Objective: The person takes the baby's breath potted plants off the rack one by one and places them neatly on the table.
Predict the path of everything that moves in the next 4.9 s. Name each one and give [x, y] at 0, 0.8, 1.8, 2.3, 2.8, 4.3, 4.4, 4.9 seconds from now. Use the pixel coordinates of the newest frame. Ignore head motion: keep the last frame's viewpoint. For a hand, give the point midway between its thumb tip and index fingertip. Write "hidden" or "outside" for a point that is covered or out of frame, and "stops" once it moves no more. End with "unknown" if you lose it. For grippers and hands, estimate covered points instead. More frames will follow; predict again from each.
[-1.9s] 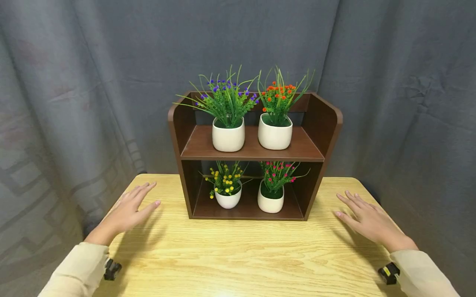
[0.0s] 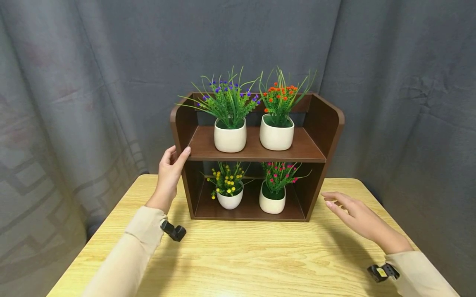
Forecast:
orange-flowered plant in white pot: [277, 123] [277, 123] [277, 123] [277, 123] [277, 123] [281, 124] [282, 124] [286, 127]
right hand: [329, 201] [316, 175] [295, 139] [291, 127] [288, 122] [286, 124] [286, 124] [290, 129]

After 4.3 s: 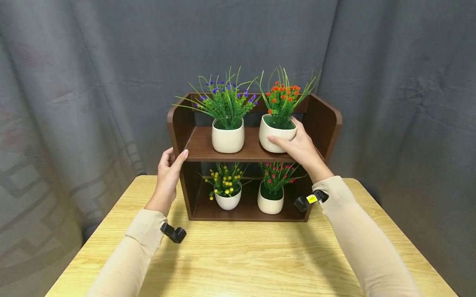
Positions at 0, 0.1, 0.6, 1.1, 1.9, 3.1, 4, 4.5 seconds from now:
orange-flowered plant in white pot: [279, 125] [279, 124] [283, 127] [295, 135] [314, 154] [350, 180] [370, 211] [380, 222]
right hand: [283, 125] [284, 124] [288, 129] [299, 136] [318, 161] [356, 190] [373, 215] [388, 222]

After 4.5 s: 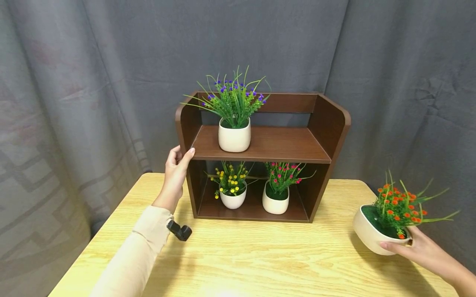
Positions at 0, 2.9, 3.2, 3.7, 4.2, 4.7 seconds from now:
orange-flowered plant in white pot: [388, 224] [394, 235] stops
right hand: [396, 224] [421, 226] [419, 217] [418, 205] [414, 195] [393, 187]

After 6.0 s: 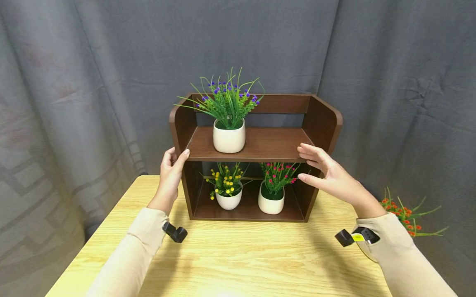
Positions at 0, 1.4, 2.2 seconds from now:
right hand: [304, 161] [245, 129] [237, 123]

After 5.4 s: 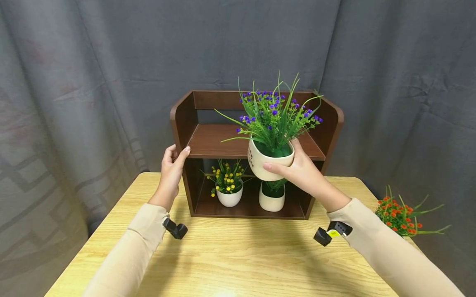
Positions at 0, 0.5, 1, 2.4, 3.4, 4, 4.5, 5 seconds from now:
purple-flowered plant in white pot: [272, 143] [284, 151] [304, 168] [330, 219] [337, 233] stops
right hand: [277, 146] [289, 158] [308, 174] [334, 225] [341, 235] [341, 238] [347, 244] [366, 221]

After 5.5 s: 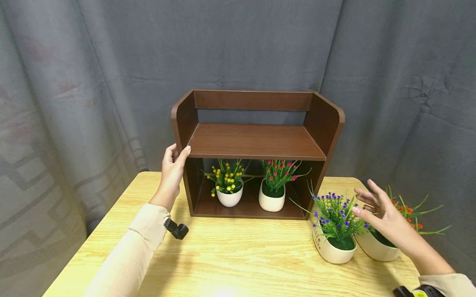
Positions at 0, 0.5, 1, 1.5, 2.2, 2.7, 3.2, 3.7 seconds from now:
left hand: [185, 145] [185, 146] [185, 146] [184, 146] [183, 148] [180, 148] [192, 156] [233, 177]
right hand: [369, 195] [359, 171] [345, 151] [338, 145] [330, 145] stops

